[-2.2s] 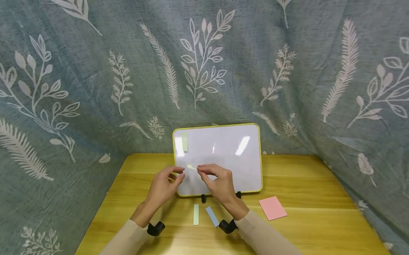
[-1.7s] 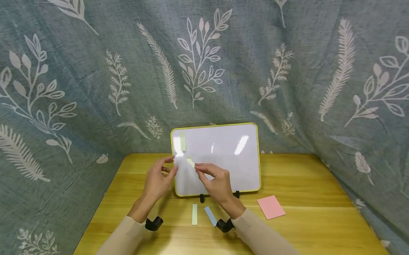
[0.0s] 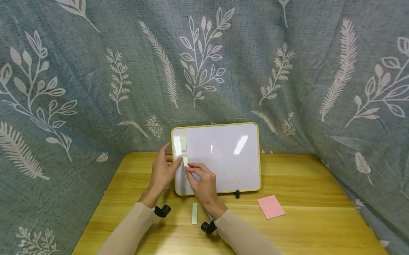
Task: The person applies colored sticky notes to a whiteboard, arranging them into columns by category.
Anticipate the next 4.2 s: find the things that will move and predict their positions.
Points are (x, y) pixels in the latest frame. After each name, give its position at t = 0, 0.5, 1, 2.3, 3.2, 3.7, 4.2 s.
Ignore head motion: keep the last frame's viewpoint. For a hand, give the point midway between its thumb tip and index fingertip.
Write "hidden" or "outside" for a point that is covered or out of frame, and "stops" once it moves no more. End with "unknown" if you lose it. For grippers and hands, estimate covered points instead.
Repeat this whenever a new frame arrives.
left hand: (182, 149) (182, 148) (183, 148) (185, 146) (182, 149) (182, 157) (181, 168)
right hand: (191, 167) (190, 166) (190, 167) (190, 169) (192, 174) (197, 184) (203, 194)

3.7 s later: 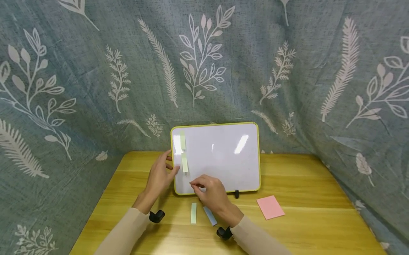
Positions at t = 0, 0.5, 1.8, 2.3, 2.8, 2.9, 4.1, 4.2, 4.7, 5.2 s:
left hand: (181, 157) (180, 167) (194, 203) (196, 208) stops
right hand: (196, 183) (202, 193) (196, 209) (197, 211) (197, 212) (197, 213) (196, 210) stops

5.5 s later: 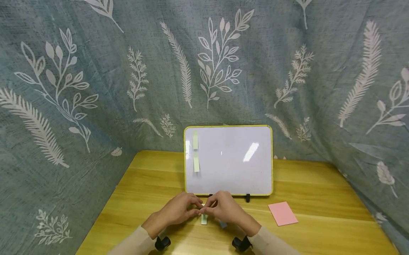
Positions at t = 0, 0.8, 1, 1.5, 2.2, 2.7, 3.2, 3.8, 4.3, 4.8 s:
light green sticky note strip: (204, 216) (205, 209) (205, 208) (206, 203) (208, 198) (210, 185) (208, 181) (205, 181) (201, 180) (198, 178)
left hand: (207, 209) (209, 209) (208, 209) (209, 208) (209, 207) (209, 208) (211, 208) (203, 192) (192, 170) (193, 166)
right hand: (206, 209) (209, 198) (209, 196) (211, 193) (214, 189) (218, 179) (216, 181) (213, 184) (207, 185) (202, 184)

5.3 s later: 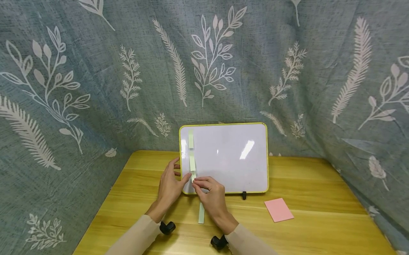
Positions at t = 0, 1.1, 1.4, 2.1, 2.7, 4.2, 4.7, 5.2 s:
left hand: (190, 164) (193, 164) (195, 165) (193, 165) (191, 165) (200, 183) (212, 198) (216, 206)
right hand: (198, 181) (198, 185) (199, 186) (202, 187) (208, 186) (220, 204) (220, 214) (221, 214)

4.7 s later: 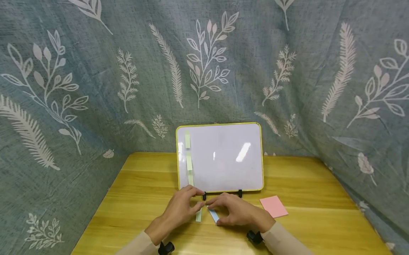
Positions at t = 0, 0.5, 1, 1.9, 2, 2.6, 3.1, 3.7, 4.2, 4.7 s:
light blue sticky note strip: (214, 215) (215, 214) (215, 213) (216, 211) (216, 210) (217, 202) (219, 196) (218, 178) (218, 158) (215, 150)
left hand: (208, 196) (213, 204) (215, 207) (219, 210) (219, 210) (219, 209) (220, 208) (220, 210) (221, 209) (213, 172)
right hand: (216, 212) (218, 211) (219, 209) (219, 203) (220, 202) (221, 194) (225, 188) (226, 177) (227, 163) (223, 156)

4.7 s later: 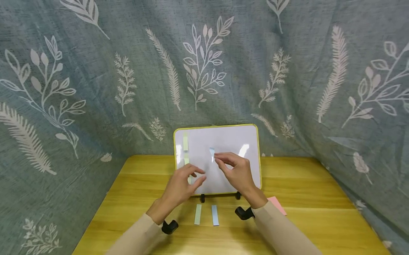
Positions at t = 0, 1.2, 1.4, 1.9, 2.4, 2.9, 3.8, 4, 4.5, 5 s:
light blue sticky note strip: (212, 152) (207, 140) (206, 139) (205, 137) (204, 138) stops
left hand: (210, 174) (203, 132) (204, 131) (205, 130) (206, 130) (207, 130) (206, 128) (206, 128) (203, 131) (198, 138)
right hand: (220, 158) (213, 144) (213, 142) (211, 142) (210, 142) (210, 143) (210, 146) (209, 148) (210, 152) (213, 160)

